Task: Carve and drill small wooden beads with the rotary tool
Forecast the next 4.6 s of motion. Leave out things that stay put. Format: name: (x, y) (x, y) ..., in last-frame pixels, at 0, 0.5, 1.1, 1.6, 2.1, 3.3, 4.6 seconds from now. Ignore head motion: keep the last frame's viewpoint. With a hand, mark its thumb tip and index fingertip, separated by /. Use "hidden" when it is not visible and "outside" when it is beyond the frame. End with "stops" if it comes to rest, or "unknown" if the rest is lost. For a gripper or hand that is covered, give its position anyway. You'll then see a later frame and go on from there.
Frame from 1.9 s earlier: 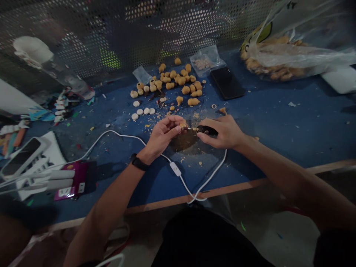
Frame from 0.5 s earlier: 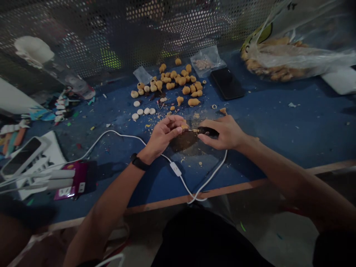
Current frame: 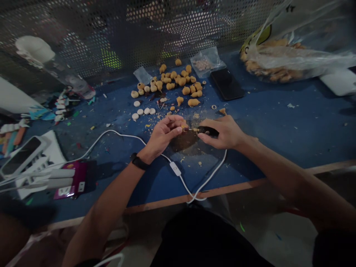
left hand: (184, 129)/(182, 121) (183, 128)/(181, 120) (183, 128)/(181, 120) (183, 128)/(181, 121) (183, 129)/(181, 122) (181, 122)/(181, 124) (185, 131)/(182, 122)

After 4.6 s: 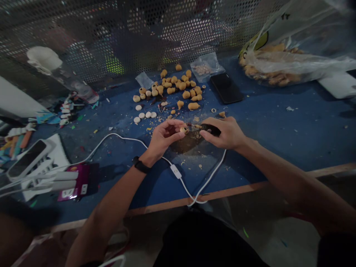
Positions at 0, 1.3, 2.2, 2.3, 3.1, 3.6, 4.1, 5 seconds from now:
black corded rotary tool: (209, 130) (208, 131) (205, 133) (206, 134) (208, 139) (204, 143) stops
small tan wooden bead: (183, 131) (182, 131) (188, 141) (188, 141) (181, 130) (178, 128) stops
left hand: (185, 134)/(182, 125) (188, 136)/(183, 127) (197, 148)/(189, 140) (197, 148)/(189, 140) (186, 133)/(180, 130) (181, 131)/(176, 128) stops
right hand: (201, 132)/(202, 130) (201, 133)/(202, 130) (189, 142)/(192, 140) (189, 145)/(191, 140) (198, 128)/(194, 135) (191, 134)/(194, 141) stops

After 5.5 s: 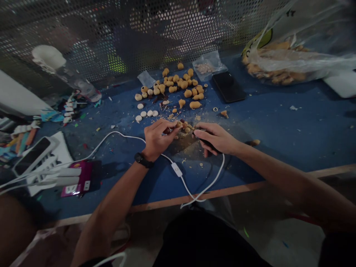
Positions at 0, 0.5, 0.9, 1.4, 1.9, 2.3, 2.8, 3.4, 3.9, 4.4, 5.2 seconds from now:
black corded rotary tool: (205, 141) (205, 140) (205, 140) (205, 140) (204, 140) (204, 141) (203, 141) (203, 141) (203, 140) (202, 138) (206, 132)
small tan wooden bead: (179, 125) (178, 126) (178, 126) (178, 126) (178, 126) (178, 127) (177, 127) (177, 127) (178, 127) (178, 129) (191, 137)
left hand: (181, 127)/(178, 126) (179, 126)/(175, 126) (179, 126)/(175, 126) (179, 126)/(174, 127) (178, 126)/(174, 127) (179, 126)/(174, 127) (179, 126)/(174, 127) (179, 126)/(174, 127) (179, 126)/(174, 127) (178, 127)/(174, 127) (190, 139)/(188, 137)
right hand: (192, 133)/(196, 140) (192, 134)/(195, 140) (191, 135)/(195, 140) (191, 135)/(195, 141) (191, 135)/(195, 140) (191, 135)/(195, 141) (191, 135)/(195, 141) (190, 136)/(195, 141) (191, 136)/(196, 141) (189, 138)/(192, 142) (189, 143)/(194, 134)

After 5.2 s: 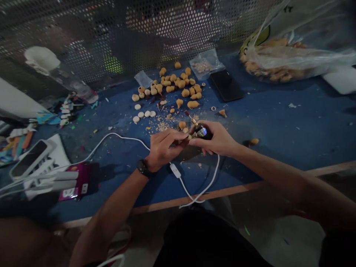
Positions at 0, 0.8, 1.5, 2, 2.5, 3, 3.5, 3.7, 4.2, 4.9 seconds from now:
black corded rotary tool: (204, 132) (208, 131) (204, 134) (202, 138) (201, 139) (201, 139) (201, 139) (201, 139) (202, 139) (205, 141)
small tan wooden bead: (189, 138) (192, 140) (181, 129) (178, 130) (178, 130) (178, 130) (178, 130) (178, 130) (179, 131) (178, 128)
left hand: (188, 140)/(186, 138) (193, 145)/(192, 140) (187, 134)/(179, 130) (184, 134)/(177, 132) (184, 134)/(177, 132) (185, 134)/(176, 132) (185, 135)/(176, 132) (185, 135)/(176, 132) (185, 135)/(175, 132) (182, 132)/(178, 128)
right hand: (187, 144)/(191, 135) (190, 140)/(193, 137) (187, 143)/(199, 145) (190, 148)/(203, 151) (190, 148)/(203, 152) (191, 148)/(203, 151) (191, 147)/(202, 151) (191, 148)/(203, 151) (192, 148)/(202, 151) (191, 135)/(197, 144)

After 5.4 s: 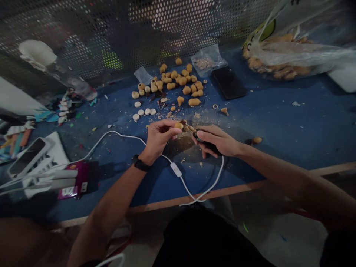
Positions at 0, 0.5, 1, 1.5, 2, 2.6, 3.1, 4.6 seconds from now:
black corded rotary tool: (206, 141) (207, 141) (208, 140) (207, 140) (205, 141) (206, 131) (208, 130) (205, 138)
small tan wooden bead: (179, 126) (179, 127) (179, 125) (177, 125) (179, 127) (188, 133) (190, 135) (179, 122)
left hand: (183, 130)/(178, 128) (184, 131)/(178, 128) (182, 129)/(179, 124) (183, 131)/(174, 128) (185, 130)/(175, 129) (195, 138)/(184, 134) (196, 141)/(195, 132) (181, 125)/(179, 118)
right hand: (193, 133)/(197, 144) (193, 132)/(197, 145) (194, 132)/(198, 143) (194, 133)/(197, 145) (193, 135)/(197, 145) (189, 138)/(193, 136) stops

